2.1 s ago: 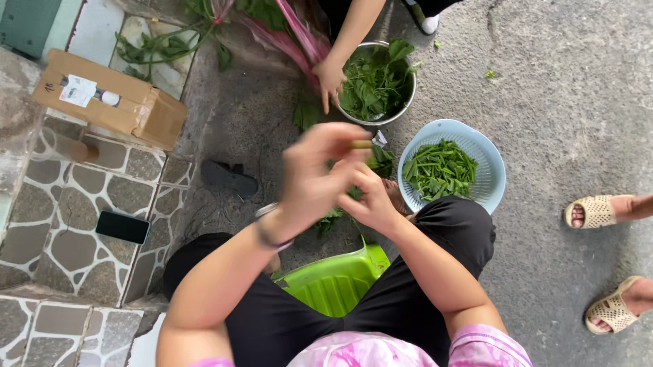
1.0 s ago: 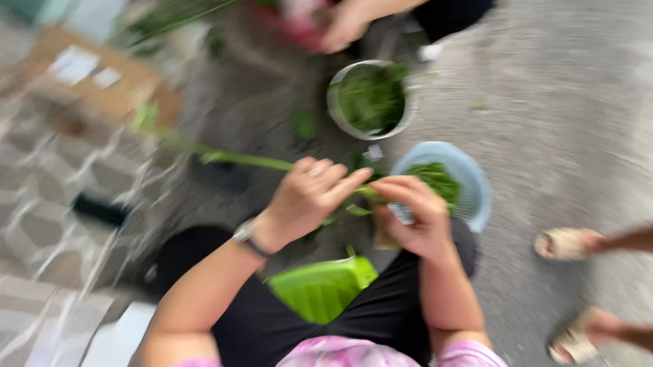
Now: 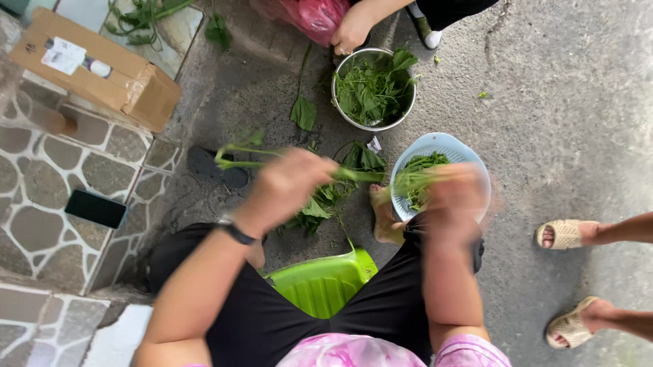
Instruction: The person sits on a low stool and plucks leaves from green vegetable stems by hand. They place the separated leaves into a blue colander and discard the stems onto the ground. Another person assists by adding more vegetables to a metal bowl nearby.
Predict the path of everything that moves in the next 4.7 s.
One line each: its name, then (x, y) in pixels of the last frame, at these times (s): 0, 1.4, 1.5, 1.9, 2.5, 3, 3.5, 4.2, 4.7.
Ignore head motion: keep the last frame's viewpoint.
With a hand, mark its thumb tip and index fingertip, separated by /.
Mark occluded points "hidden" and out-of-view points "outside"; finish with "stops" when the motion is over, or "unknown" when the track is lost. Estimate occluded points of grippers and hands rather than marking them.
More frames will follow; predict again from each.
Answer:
long green vegetable stem: (311, 167) (339, 196) (339, 193) (333, 192) (338, 189) (334, 190) (331, 188) (321, 183) (319, 182)
left hand: (332, 175)/(338, 167) (325, 197)/(343, 182) (323, 196)/(344, 179) (333, 190)/(338, 192) (340, 180)/(337, 199) (337, 176)/(322, 195) (331, 170)/(323, 190) (306, 148)/(313, 164) (304, 145)/(315, 162)
right hand: (416, 190)/(416, 182) (342, 199)/(336, 198) (341, 199)/(337, 199) (335, 204)/(330, 200) (338, 201)/(335, 202) (334, 199)/(331, 197) (335, 200)/(332, 205) (332, 206)/(330, 214) (333, 203)/(314, 204)

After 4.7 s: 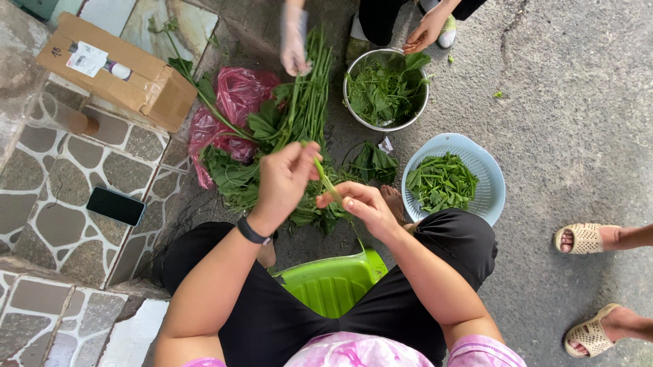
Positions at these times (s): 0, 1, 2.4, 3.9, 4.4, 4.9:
long green vegetable stem: (326, 180) (322, 165) (329, 161) (301, 132) (302, 129) (310, 119)
left hand: (312, 144)/(322, 160) (328, 166)/(324, 182) (337, 170)/(335, 178) (315, 139)/(318, 155) (314, 140)/(319, 149) (330, 150)/(327, 157)
right hand: (340, 201)/(322, 202) (330, 198)/(325, 192) (333, 187)/(328, 183) (335, 193)/(331, 197) (325, 196)/(314, 181) (324, 175)/(322, 170)

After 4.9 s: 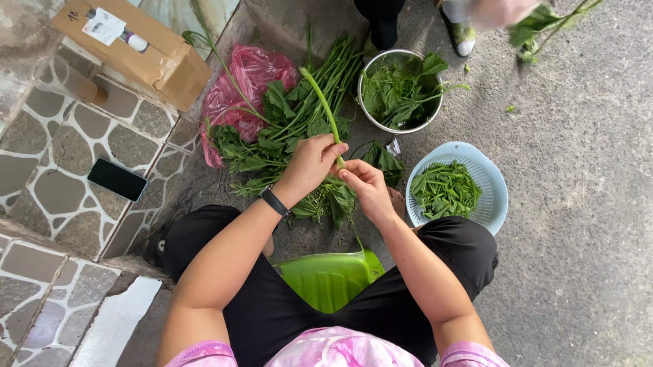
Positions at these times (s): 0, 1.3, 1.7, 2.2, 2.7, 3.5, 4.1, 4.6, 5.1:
long green vegetable stem: (328, 112) (311, 114) (319, 106) (280, 105) (109, 138) (353, 163) (347, 168) (356, 184) (355, 182)
left hand: (344, 146)/(340, 152) (326, 126)/(331, 134) (334, 137)/(336, 147) (286, 99)/(294, 107) (75, 121)/(89, 125) (326, 153)/(336, 150) (331, 153)/(347, 141) (360, 198)/(370, 172) (355, 180)/(366, 174)
right hand: (336, 170)/(333, 165) (341, 179)/(325, 174) (334, 174)/(330, 176) (339, 186)/(336, 193) (403, 154)/(392, 154) (404, 177)/(389, 173) (360, 197)/(355, 196) (355, 192)/(353, 187) (352, 192)/(352, 190)

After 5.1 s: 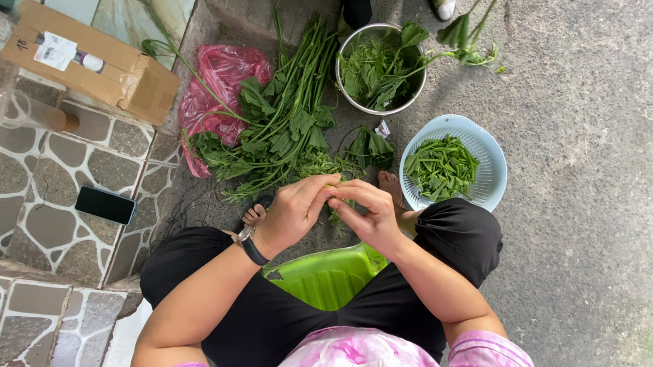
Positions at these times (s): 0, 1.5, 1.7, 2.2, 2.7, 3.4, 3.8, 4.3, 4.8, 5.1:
long green vegetable stem: (331, 189) (310, 177) (323, 185) (323, 176) (310, 168) (324, 183) (316, 171) (298, 159) (305, 163) (364, 177)
left hand: (331, 187)/(341, 178) (301, 163)/(312, 166) (329, 187)/(334, 177) (330, 180)/(339, 177) (314, 170)/(322, 169) (335, 186)/(340, 177) (328, 179)/(337, 176) (315, 170)/(322, 170) (320, 174)/(329, 170) (338, 195)/(352, 195)
right hand: (330, 200)/(329, 197) (319, 213)/(319, 206) (327, 198)/(326, 191) (324, 198)/(323, 194) (318, 202)/(319, 203) (327, 195)/(323, 193) (325, 196)/(323, 194) (317, 204)/(314, 203) (318, 211)/(316, 197) (369, 201)/(355, 189)

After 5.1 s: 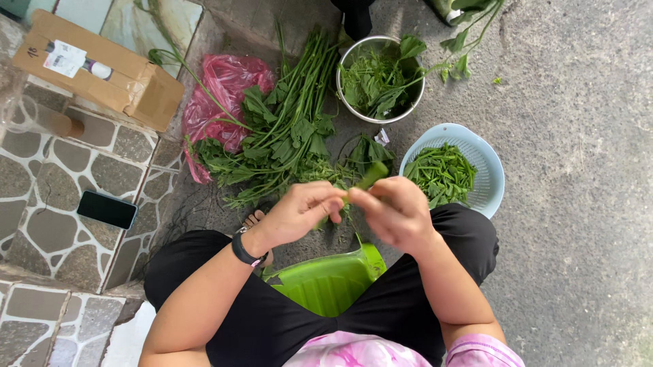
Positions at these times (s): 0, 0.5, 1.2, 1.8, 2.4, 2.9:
long green vegetable stem: (365, 181) (367, 198) (349, 188) (336, 194) (316, 179) (317, 179)
left hand: (340, 198)/(353, 199) (341, 214)/(353, 209) (332, 194)/(343, 184) (344, 200)/(346, 184) (300, 161)/(315, 174) (304, 162)/(319, 168)
right hand: (370, 205)/(357, 192) (394, 185)/(384, 187) (365, 187)/(362, 180) (347, 197)/(344, 197) (355, 200)/(352, 201) (337, 204)/(337, 173)

